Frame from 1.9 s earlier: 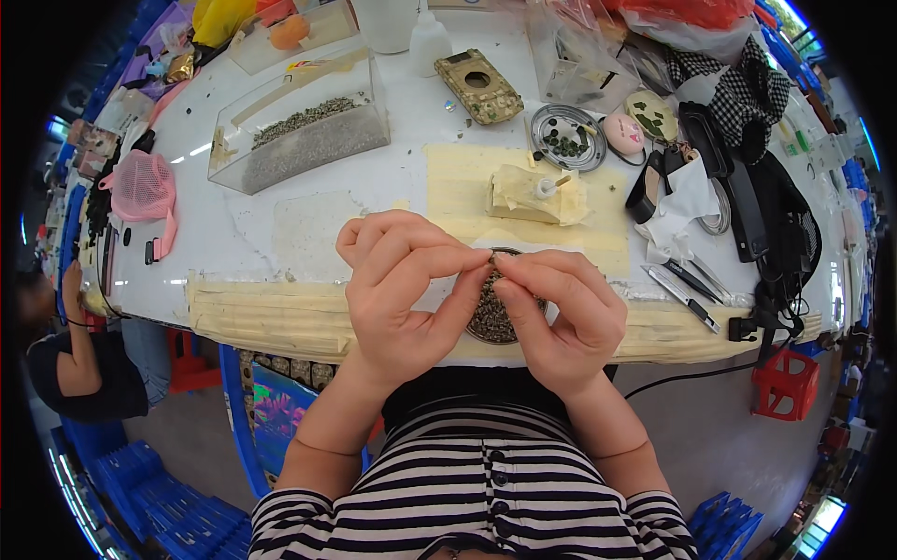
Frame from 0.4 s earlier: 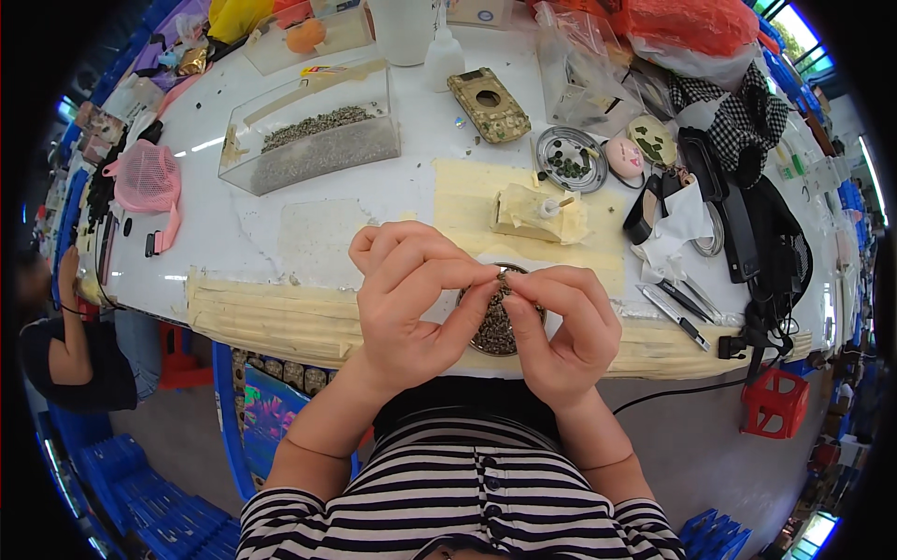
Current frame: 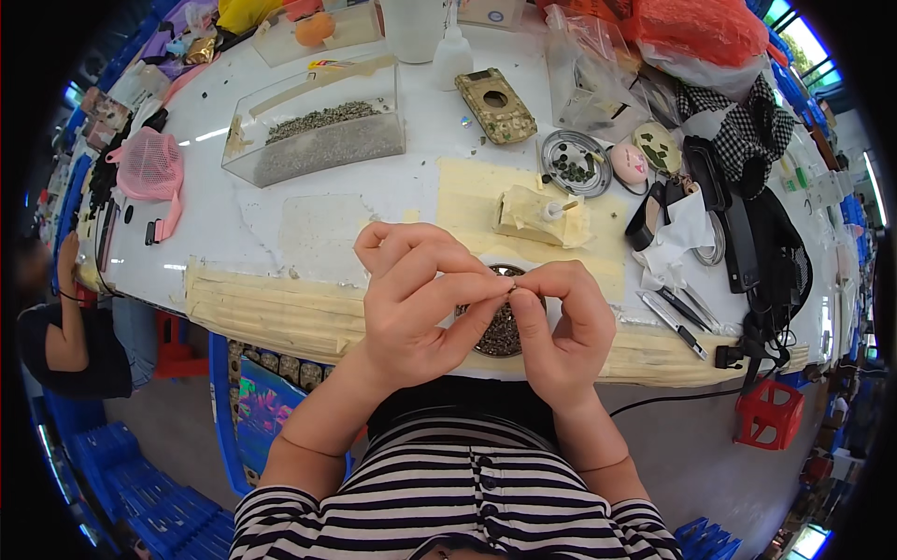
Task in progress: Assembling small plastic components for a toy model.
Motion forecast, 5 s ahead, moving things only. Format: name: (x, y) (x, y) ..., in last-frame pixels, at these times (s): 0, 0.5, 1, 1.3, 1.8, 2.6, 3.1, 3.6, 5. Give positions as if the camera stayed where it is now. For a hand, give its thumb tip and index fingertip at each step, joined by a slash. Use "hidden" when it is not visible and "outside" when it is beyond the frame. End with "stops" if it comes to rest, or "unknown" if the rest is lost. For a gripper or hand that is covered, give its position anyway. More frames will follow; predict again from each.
left hand: (493, 294)/(501, 287) (486, 290)/(493, 283) (485, 285)/(489, 276) (484, 288)/(492, 276) (484, 287)/(490, 275) (479, 286)/(484, 274) (482, 291)/(492, 279) (486, 292)/(499, 279) (478, 283)/(479, 277)

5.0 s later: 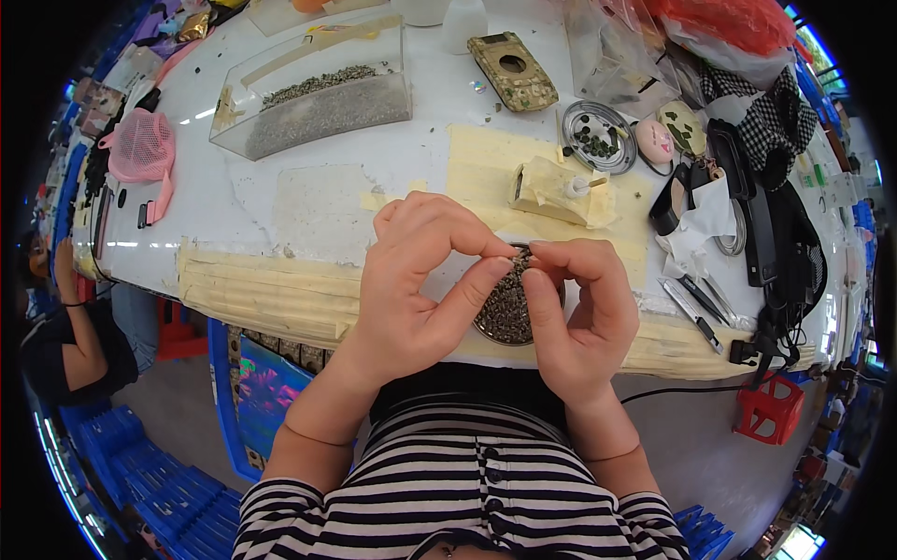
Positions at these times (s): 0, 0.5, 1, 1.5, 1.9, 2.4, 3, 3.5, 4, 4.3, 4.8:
small olive plastic model part: (516, 256) (519, 261) (526, 269) (406, 224) hidden hidden hidden hidden hidden hidden hidden
small olive plastic model part: hidden hidden hidden hidden hidden hidden (506, 270) (516, 275) (513, 268) (515, 264) (524, 277)
left hand: (491, 264)/(492, 258) (493, 267)/(490, 264) (502, 274)/(504, 259) (391, 237)/(384, 222) (403, 227)/(399, 218) (399, 223)/(399, 219) (496, 283)/(495, 238) (497, 284)/(497, 260) (499, 284)/(504, 261) (492, 273)/(502, 255) (506, 280)/(509, 267)
right hand: (522, 272)/(531, 258) (517, 272)/(528, 259) (524, 277)/(535, 266) (567, 290)/(575, 278) (558, 295)/(564, 283) unknown

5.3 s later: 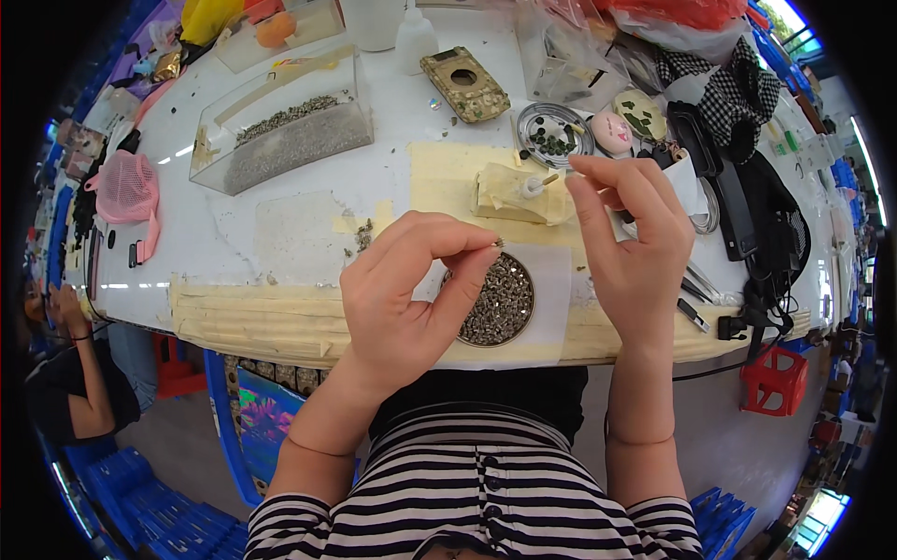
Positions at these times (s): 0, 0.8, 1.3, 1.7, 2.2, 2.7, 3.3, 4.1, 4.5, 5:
small olive plastic model part: (498, 245) (484, 251) (486, 253) (486, 255) (486, 254) (484, 252) (483, 264) (481, 251) (491, 261) (494, 262)
tiny olive plastic fitting: (568, 171) (544, 229) (544, 222) (541, 221) (538, 226) (570, 215) hidden hidden hidden hidden
left hand: (477, 255)/(478, 238) (466, 260)/(466, 245) (468, 260)/(468, 244) (467, 262)/(468, 245) (469, 262)/(469, 246) (467, 263)/(467, 247) (473, 271)/(470, 254) (469, 265)/(464, 244) (475, 273)/(473, 257) (477, 273)/(472, 257)
right hand: (577, 184)/(584, 172) (539, 222)/(551, 226) (537, 223)/(551, 222) (536, 219)/(548, 222) (531, 222)/(546, 227) (559, 209)/(572, 218) (514, 249)/(526, 231) (492, 277)/(491, 248) (490, 278)/(493, 263) (497, 268)/(502, 253)

